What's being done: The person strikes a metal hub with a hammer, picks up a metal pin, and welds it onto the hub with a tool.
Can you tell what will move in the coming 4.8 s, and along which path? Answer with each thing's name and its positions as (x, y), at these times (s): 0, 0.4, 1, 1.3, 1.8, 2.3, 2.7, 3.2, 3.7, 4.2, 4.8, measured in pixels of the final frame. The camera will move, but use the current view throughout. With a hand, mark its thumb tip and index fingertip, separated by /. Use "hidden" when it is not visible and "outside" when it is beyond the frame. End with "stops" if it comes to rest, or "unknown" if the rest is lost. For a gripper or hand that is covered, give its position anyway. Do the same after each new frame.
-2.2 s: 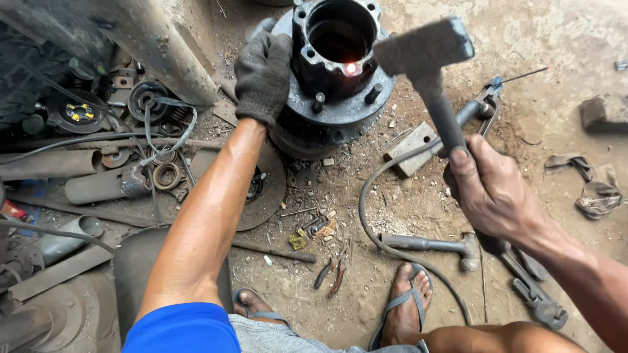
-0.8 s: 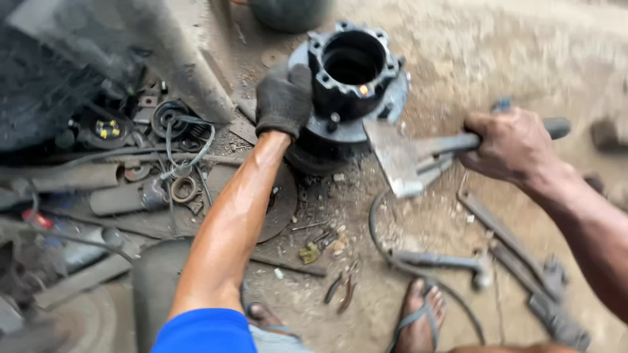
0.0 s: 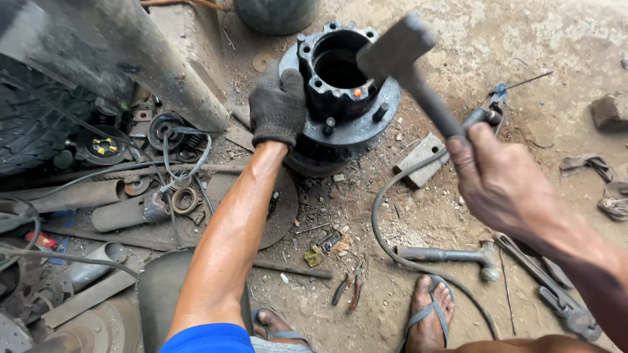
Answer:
large steel hammer with black grip: (419, 88) (433, 85) (413, 81) (406, 86) (400, 102) (411, 88) (401, 98) (399, 101) (418, 92) (405, 92) (371, 153)
left hand: (288, 75)/(289, 82) (289, 77)/(289, 90) (289, 76)/(288, 80) (288, 76)/(292, 80) (289, 76)/(289, 79) (288, 74)/(281, 69) (287, 76)/(287, 89) (287, 75)/(280, 69) (287, 74)/(277, 67) (286, 74)/(275, 66) (287, 74)/(291, 87)
right hand: (456, 148)/(461, 167) (466, 153)/(472, 161) (457, 141)/(461, 162) (449, 147)/(455, 165) (430, 155)/(444, 172) (442, 150)/(448, 151) (436, 148)/(448, 172) (433, 156)/(444, 169) (445, 151)/(453, 161) (437, 151)/(445, 163) (389, 169)/(414, 170)

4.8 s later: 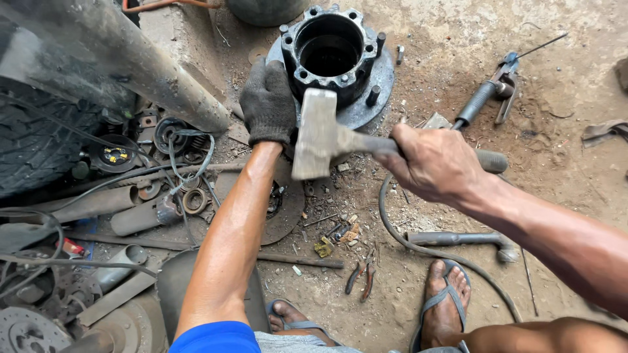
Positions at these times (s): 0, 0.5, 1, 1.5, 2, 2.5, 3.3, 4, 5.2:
large steel hammer with black grip: (361, 143) (362, 123) (357, 124) (351, 125) (347, 130) (348, 133) (396, 111) (418, 75) (402, 81)
left hand: (272, 70)/(278, 83) (274, 71)/(277, 75) (275, 73)/(276, 73) (274, 73)/(278, 86) (273, 73)/(277, 86) (274, 73)/(278, 79) (274, 73)/(280, 79) (275, 72)/(280, 86) (272, 69)/(269, 66)
right hand: (380, 159)/(407, 158) (381, 143)/(403, 149) (374, 144)/(383, 155) (368, 147)/(386, 163) (366, 152)/(385, 161) (366, 155)/(387, 160) (407, 118)/(391, 157) (421, 92)/(421, 117) (402, 100)/(413, 130)

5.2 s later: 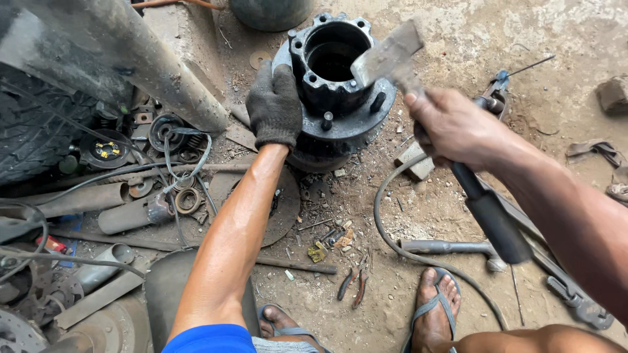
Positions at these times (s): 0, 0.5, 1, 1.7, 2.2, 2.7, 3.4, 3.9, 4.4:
large steel hammer with black grip: (409, 86) (411, 91) (416, 78) (425, 74) (335, 124) (331, 128) (317, 140) (317, 137) (330, 129)
left hand: (280, 70)/(275, 67) (281, 73)/(275, 68) (282, 73)/(272, 67) (281, 72)/(288, 83) (280, 70)/(273, 63) (282, 69)/(276, 62) (280, 62)/(280, 64) (302, 101)/(296, 93) (264, 68)/(291, 70)
right hand: (408, 105)/(418, 135) (413, 107)/(424, 137) (418, 92)/(432, 122) (421, 86)/(431, 113) (330, 166)/(347, 119) (329, 168)/(340, 124) (320, 178)/(326, 130) (320, 176)/(328, 130) (334, 174)/(338, 124)

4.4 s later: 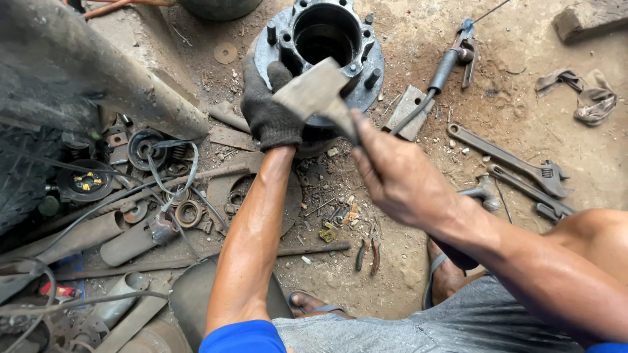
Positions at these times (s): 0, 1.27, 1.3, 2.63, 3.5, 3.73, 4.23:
large steel hammer with black grip: (342, 119) (345, 135) (337, 140) (350, 122) (352, 131) (392, 92) (366, 111)
left hand: (247, 68)/(272, 64) (341, 135)/(335, 77) (368, 160)/(368, 88) (347, 137)/(301, 95) (372, 153)/(353, 119) (283, 74)/(256, 58) (280, 74)/(250, 63)
right hand: (355, 162)/(349, 113) (360, 169)/(353, 127) (357, 179)/(349, 135) (363, 161)/(353, 125) (363, 163)/(357, 143) (397, 128)/(393, 119) (379, 150)/(367, 131)

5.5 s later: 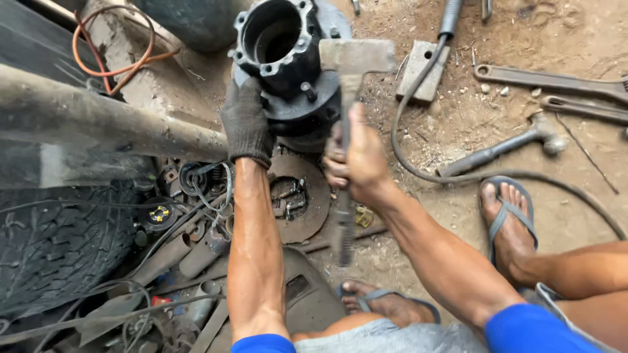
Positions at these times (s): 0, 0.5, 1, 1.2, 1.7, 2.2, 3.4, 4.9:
large steel hammer with black grip: (349, 98) (445, 98) (397, 65) (342, 0) outside outside (363, 37) outside
left hand: (259, 76)/(254, 70) (251, 80)/(255, 87) (249, 82)/(254, 89) (249, 88)/(250, 86) (257, 87)/(233, 81) (253, 87)/(230, 77) (250, 84)/(232, 79) (254, 85)/(238, 73)
right hand: (372, 116)/(341, 144) (414, 110)/(372, 127) (387, 78)/(362, 120) (369, 20)/(385, 43) (385, 19)/(404, 36) (378, 19)/(398, 33) (377, 61)/(395, 57) (394, 0)/outside

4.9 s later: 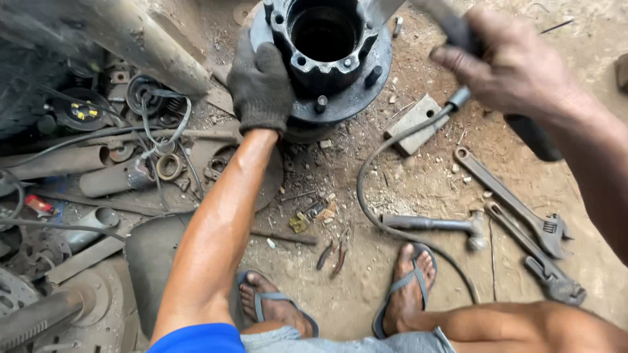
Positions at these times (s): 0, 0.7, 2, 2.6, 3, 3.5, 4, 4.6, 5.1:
large steel hammer with black grip: (442, 17) (422, 14) (426, 44) (422, 42) (424, 138) (417, 198) (414, 116) (421, 63) (322, 126)
left hand: (265, 56)/(254, 31) (261, 54)/(245, 31) (261, 55)/(246, 32) (262, 52)/(245, 31) (261, 52)/(242, 33) (259, 51)/(241, 34) (252, 45)/(256, 41) (256, 52)/(241, 22) (270, 56)/(243, 35)
right hand: (443, 63)/(464, 56) (426, 42)/(436, 44) (429, 68)/(435, 73) (424, 72)/(431, 79) (436, 146)/(456, 139) (428, 193)/(430, 152) (420, 115)/(464, 90) (418, 127)/(438, 109) (344, 178)/(335, 128)

